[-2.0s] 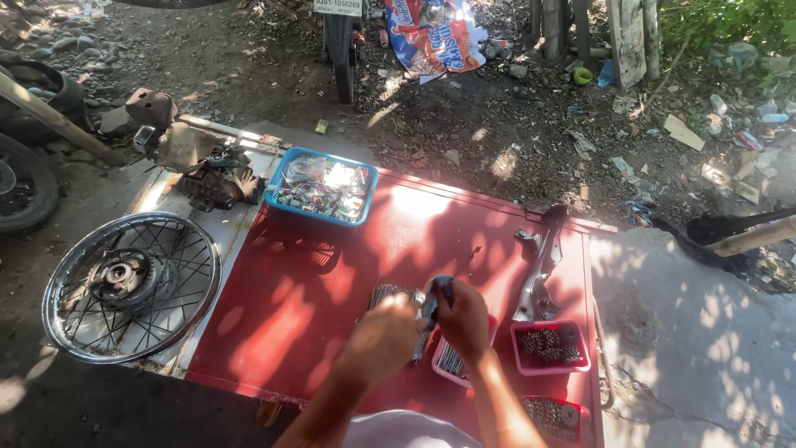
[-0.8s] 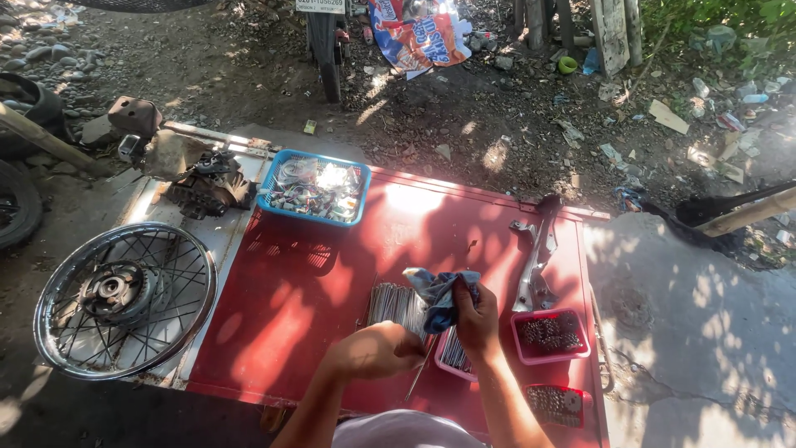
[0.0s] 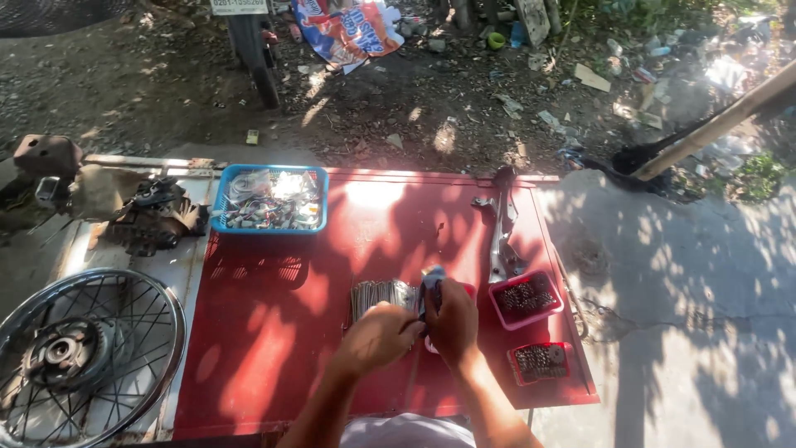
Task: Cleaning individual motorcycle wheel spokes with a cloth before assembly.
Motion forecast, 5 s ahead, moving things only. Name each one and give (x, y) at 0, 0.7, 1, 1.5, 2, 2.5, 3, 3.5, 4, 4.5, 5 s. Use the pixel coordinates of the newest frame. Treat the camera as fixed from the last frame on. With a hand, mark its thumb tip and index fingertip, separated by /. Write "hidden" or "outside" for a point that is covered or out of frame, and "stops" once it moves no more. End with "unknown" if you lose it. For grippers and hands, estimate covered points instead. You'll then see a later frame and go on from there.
blue cleaning cloth: (432, 289) (437, 333) (440, 317) (479, 317) (498, 323) (471, 354) (456, 348) (428, 357) (410, 355) (399, 356) (405, 354)
metal wheel spoke: (419, 333) (416, 313) (418, 321) (456, 296) (486, 276) (469, 313) (457, 318) hidden hidden hidden hidden
left hand: (421, 312)/(416, 331) (413, 288)/(382, 319) (425, 299)/(405, 322) (460, 310)/(448, 314) (486, 288)/(493, 292) (471, 323)/(470, 327) (459, 334)/(448, 336) (422, 356)/(423, 363) (382, 337)/(381, 346) (387, 330)/(392, 340) (402, 333)/(402, 333)
right hand: (427, 287)/(438, 300) (433, 314)/(438, 328) (448, 299)/(448, 310) (493, 305)/(482, 304) (503, 328)/(498, 307) (464, 342)/(464, 346) (453, 339)/(455, 335) (424, 348)/(430, 346) (409, 347)/(411, 336) (388, 346)/(395, 343) (400, 347)/(399, 345)

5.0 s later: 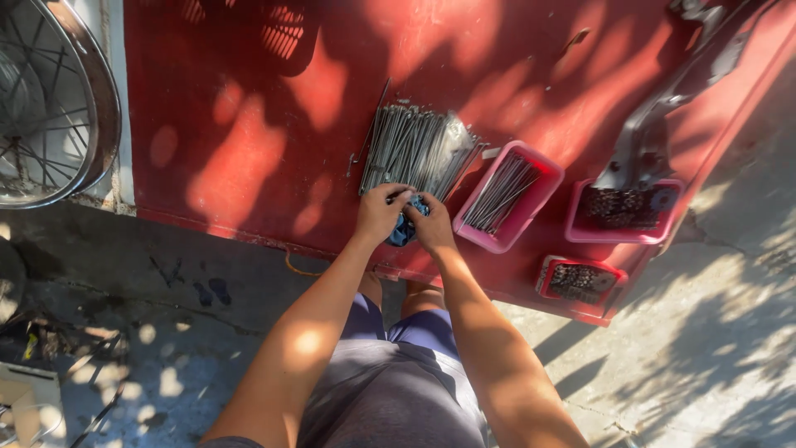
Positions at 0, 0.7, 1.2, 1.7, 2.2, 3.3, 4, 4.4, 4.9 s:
blue cleaning cloth: (407, 218) (456, 261) (486, 265) (481, 237) (488, 209) (572, 296) (505, 254) (425, 237) (399, 268)
metal wheel spoke: hidden (396, 196) (407, 149) (420, 224) (439, 329) (468, 302) (410, 250) (310, 244) (301, 199)
left hand: (411, 191)/(412, 187) (418, 232)/(432, 221) (445, 200)/(448, 185) (472, 279)/(475, 258) (505, 325)/(518, 313) (537, 305)/(556, 301) (486, 260)/(505, 261) (387, 269)/(406, 263) (356, 235)/(373, 230)
right hand: (402, 208)/(403, 202) (454, 256)/(454, 273) (493, 286)/(485, 277) (509, 236)/(474, 240) (517, 195)/(490, 211) (606, 266)/(588, 301) (565, 231)/(534, 236) (477, 222)/(435, 198) (439, 251)/(413, 236)

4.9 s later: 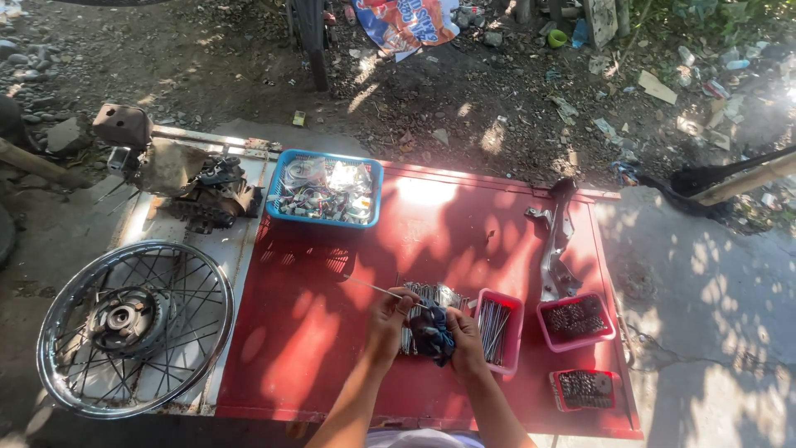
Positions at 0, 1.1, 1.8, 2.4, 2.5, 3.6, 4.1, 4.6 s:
blue cleaning cloth: (432, 333) (453, 295) (433, 325) (475, 281) (465, 280) hidden (444, 319) (469, 295)
metal wheel spoke: (383, 290) hidden (431, 244) (509, 330) hidden hidden (428, 256) (425, 283)
left hand: (410, 299)/(416, 298) (483, 324)/(485, 317) (438, 261)/(444, 262) (502, 317)/(514, 316) (492, 312)/(506, 307) (481, 313)/(491, 305) (435, 271)/(446, 274) (453, 276)/(452, 271)
right hand: (449, 313)/(434, 314) (463, 293)/(457, 290) (443, 304)/(442, 323) (490, 278)/(473, 291) (475, 294)/(466, 302) (461, 294)/(452, 303) (450, 297)/(440, 302) (480, 260)/(482, 284)

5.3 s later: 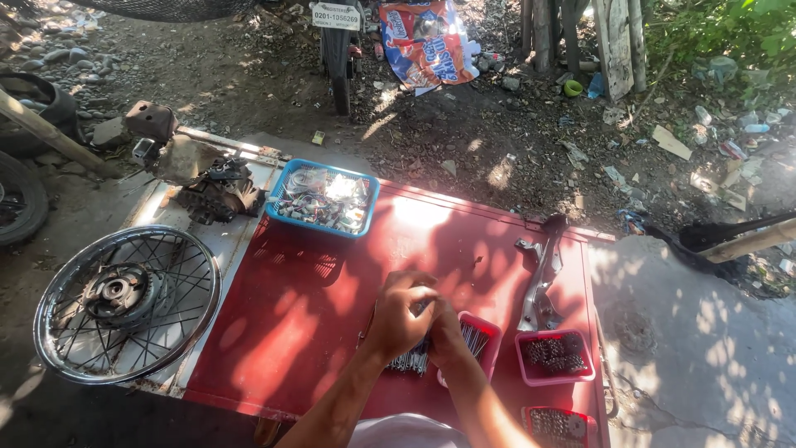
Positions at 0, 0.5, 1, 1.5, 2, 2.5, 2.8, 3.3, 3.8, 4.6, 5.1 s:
blue cleaning cloth: (424, 307) (426, 320) (406, 341) (432, 283) (463, 277) (457, 301) (453, 292) (455, 282) (466, 284) (459, 292) (475, 289)
metal wheel spoke: (384, 277) (376, 270) (392, 271) (409, 273) (444, 275) (478, 276) (505, 295) (492, 264) hidden hidden (464, 307)
left hand: (440, 303)/(439, 300) (408, 274)/(419, 285) (403, 280)/(415, 298) (425, 300)/(419, 333) (441, 297)/(442, 305) (442, 296)/(438, 299) (434, 286)/(438, 285) (441, 303)/(438, 302) (449, 309)/(446, 314) (450, 310)/(456, 323) (457, 313)/(459, 334)
right hand: (428, 287)/(418, 302) (440, 295)/(416, 286) (407, 315)/(401, 332) (435, 300)/(428, 302) (470, 285)/(464, 281) (464, 295)/(451, 288) (475, 296)/(462, 285) (460, 290)/(447, 284) (485, 292)/(465, 282) stops

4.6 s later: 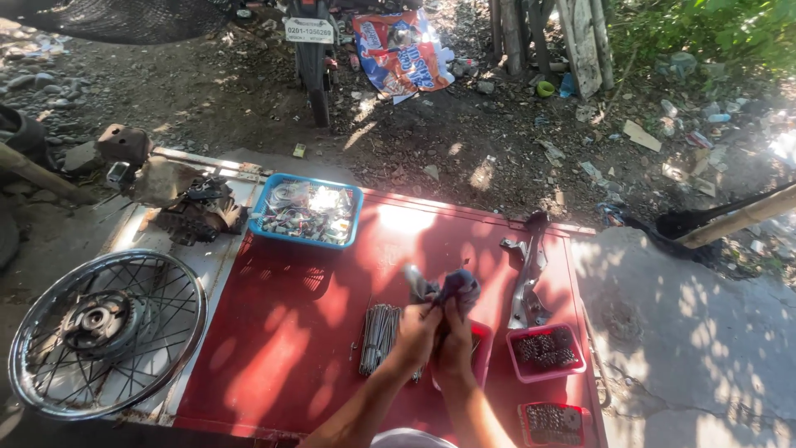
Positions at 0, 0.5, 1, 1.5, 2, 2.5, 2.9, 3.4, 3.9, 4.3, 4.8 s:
blue cleaning cloth: (448, 292) (463, 288) (488, 294) (507, 285) (495, 298) (465, 290) (472, 288) (444, 285) (443, 286) (467, 290) (502, 275)
metal wheel spoke: hidden (452, 307) (474, 311) (475, 307) (456, 302) (460, 285) (463, 271) (467, 254) (479, 272) (473, 291) (457, 288)
left hand: (439, 311)/(446, 323) (446, 314)/(449, 334) (457, 329)/(450, 355) (442, 324)/(436, 350) (424, 295)/(426, 322) (449, 300)/(449, 321) (453, 304)/(451, 319) (430, 304)/(428, 286) (427, 310)/(431, 317) (433, 289)/(431, 314) (429, 293)/(424, 313)
right hand: (472, 292)/(456, 285) (474, 290)/(458, 283) (501, 289)/(489, 280) (523, 284)/(508, 274) (503, 295)/(491, 290) (463, 293)/(452, 291) (475, 285)/(467, 290) (443, 285)/(440, 282) (447, 288)/(441, 284) (475, 284)/(465, 285) (500, 279)/(494, 268)

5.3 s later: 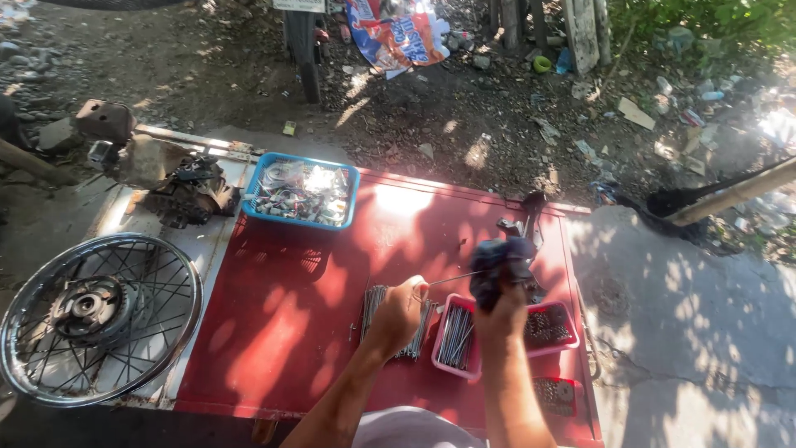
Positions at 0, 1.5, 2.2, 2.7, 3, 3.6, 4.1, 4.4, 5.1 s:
blue cleaning cloth: (500, 268) (430, 300) (579, 283) (487, 323) (467, 341) (480, 343) (464, 356) (455, 355) (445, 373)
metal wheel spoke: (456, 277) hidden hidden (481, 279) (470, 315) (487, 337) (465, 343) (450, 337) (454, 337)
left hand: (426, 284)/(423, 308) (415, 303)/(416, 333) (449, 297)/(455, 326) (463, 304)/(475, 324) (461, 345)/(454, 359) (450, 345)/(455, 340) (446, 336)/(455, 336) (442, 349)/(435, 354) (438, 369)/(433, 370)
right hand: (509, 268)/(503, 260) (433, 308)/(431, 306) (598, 273)/(588, 276) (480, 303)/(467, 308) (460, 330)/(458, 333) (478, 329)/(471, 324) (467, 343)/(456, 334) (455, 356)/(456, 336) (449, 368)/(442, 354)

